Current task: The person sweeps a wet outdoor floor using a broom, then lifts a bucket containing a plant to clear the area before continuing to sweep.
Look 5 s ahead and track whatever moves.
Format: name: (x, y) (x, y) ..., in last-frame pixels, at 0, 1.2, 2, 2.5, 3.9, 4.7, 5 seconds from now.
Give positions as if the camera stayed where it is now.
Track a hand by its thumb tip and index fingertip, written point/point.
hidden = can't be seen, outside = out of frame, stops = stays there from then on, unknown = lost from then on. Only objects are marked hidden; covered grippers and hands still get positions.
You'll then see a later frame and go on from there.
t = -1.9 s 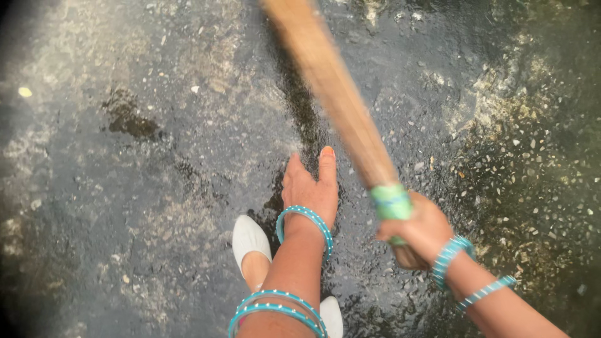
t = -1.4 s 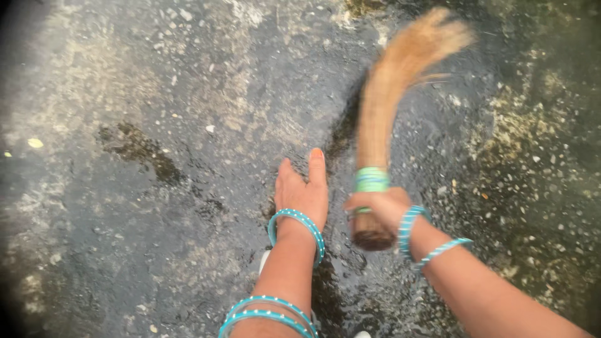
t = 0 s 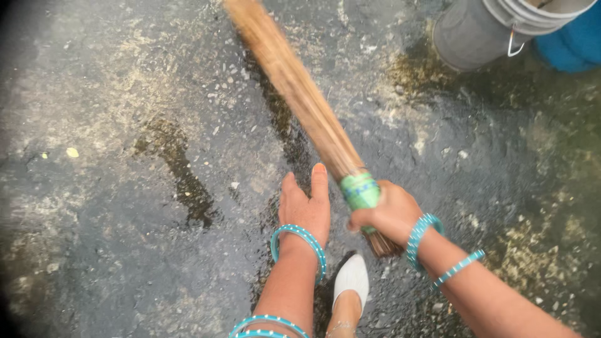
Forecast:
straw hand broom with green binding: (306, 105) (351, 44) outside outside outside outside outside
left hand: (320, 167)/(286, 176) (331, 80)/(300, 104) (303, 25)/(281, 59) outside/(301, 17) outside outside outside
right hand: (354, 226)/(368, 202) (351, 130)/(357, 130) (351, 64)/(359, 65) (341, 24)/(347, 34) (367, 22)/(374, 25) (306, 14)/(322, 18) (335, 16)/(352, 9)

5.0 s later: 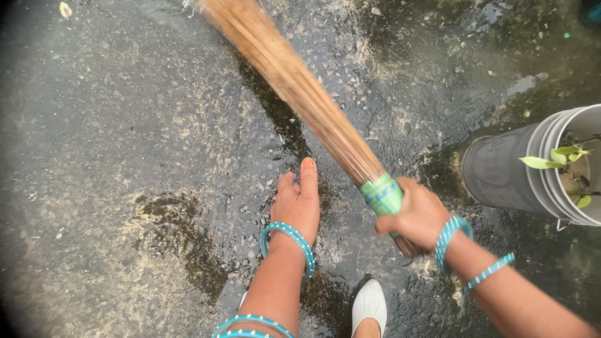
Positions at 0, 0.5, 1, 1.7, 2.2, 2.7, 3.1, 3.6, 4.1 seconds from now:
straw hand broom with green binding: (306, 101) (309, 111) (261, 108) (169, 157) (210, 207) (334, 232) (198, 293) (234, 285) (93, 290)
left hand: (308, 162)/(288, 176) (269, 171)/(255, 187) (248, 176)/(242, 191) (229, 199)/(187, 196) (226, 250)/(186, 252) (232, 312)/(199, 300) outside outside outside
right hand: (375, 230)/(388, 203) (291, 196)/(300, 195) (301, 232)/(314, 203) (251, 281)/(268, 237) outside/(268, 317) outside outside outside outside/(213, 318)

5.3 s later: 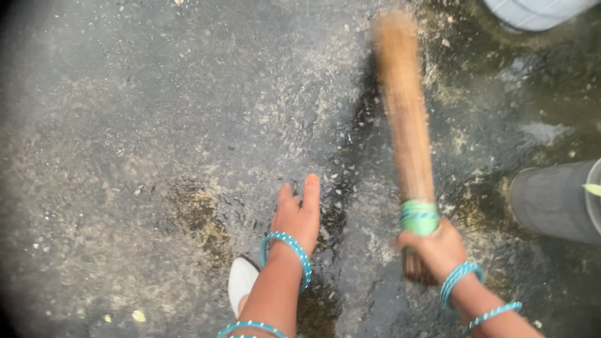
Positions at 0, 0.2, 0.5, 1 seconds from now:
straw hand broom with green binding: (409, 141) (398, 134) (218, 106) (390, 75)
left hand: (313, 180)/(282, 186) (292, 159)/(265, 171) (255, 135)/(234, 152) (258, 102)/(238, 120)
right hand: (401, 240)/(414, 233) (365, 204)/(375, 205) (258, 197)/(271, 177) (358, 160)/(374, 158)

